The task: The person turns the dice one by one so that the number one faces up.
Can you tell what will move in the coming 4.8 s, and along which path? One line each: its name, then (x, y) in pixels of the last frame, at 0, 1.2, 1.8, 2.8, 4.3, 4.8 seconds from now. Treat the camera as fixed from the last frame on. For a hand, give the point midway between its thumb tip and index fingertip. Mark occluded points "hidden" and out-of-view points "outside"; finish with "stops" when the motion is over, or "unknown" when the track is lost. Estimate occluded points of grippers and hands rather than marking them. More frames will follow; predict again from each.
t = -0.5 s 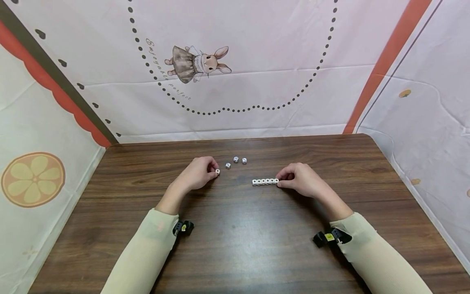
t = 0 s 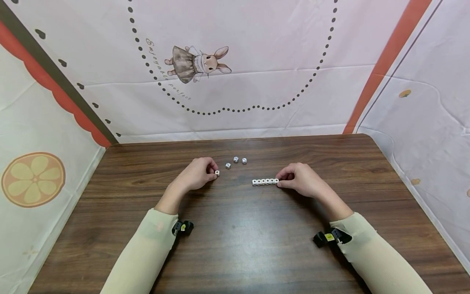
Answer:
small white die: (217, 173) (225, 175) (238, 179) (250, 182) stops
left hand: (213, 174) (221, 176) (233, 182) (246, 184) (227, 167) (225, 168)

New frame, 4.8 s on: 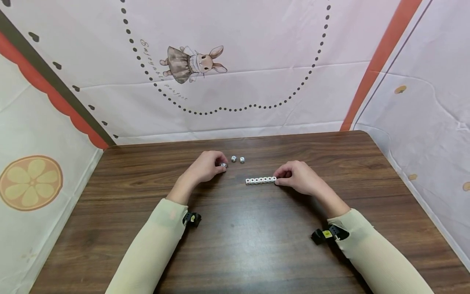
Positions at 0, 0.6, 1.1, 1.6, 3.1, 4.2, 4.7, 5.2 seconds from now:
small white die: (223, 166) (219, 167) (217, 168) (219, 168) (214, 168) stops
left hand: (223, 167) (217, 169) (215, 169) (218, 170) (212, 170) stops

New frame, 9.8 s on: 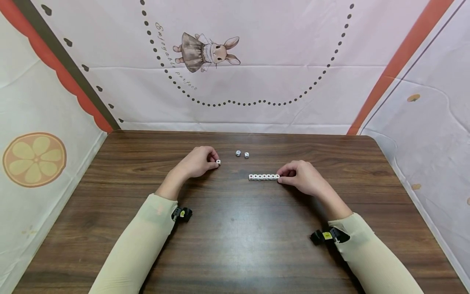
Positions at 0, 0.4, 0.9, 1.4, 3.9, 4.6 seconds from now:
small white die: (218, 163) (222, 163) (228, 167) (236, 170) (247, 177) (247, 177)
left hand: (214, 163) (218, 165) (224, 168) (232, 172) (236, 156) (239, 153)

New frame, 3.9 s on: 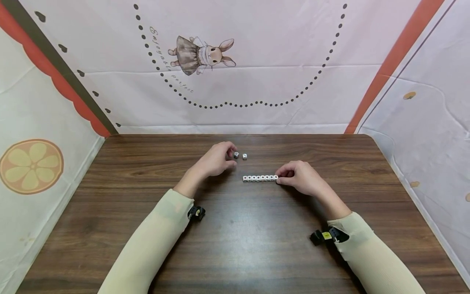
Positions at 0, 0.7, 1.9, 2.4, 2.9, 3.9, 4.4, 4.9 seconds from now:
small white die: (236, 154) (236, 154) (225, 158) (219, 161) (218, 162) (216, 160) (214, 162) (214, 164)
left hand: (234, 158) (236, 154) (223, 159) (216, 162) (217, 163) (212, 160) stops

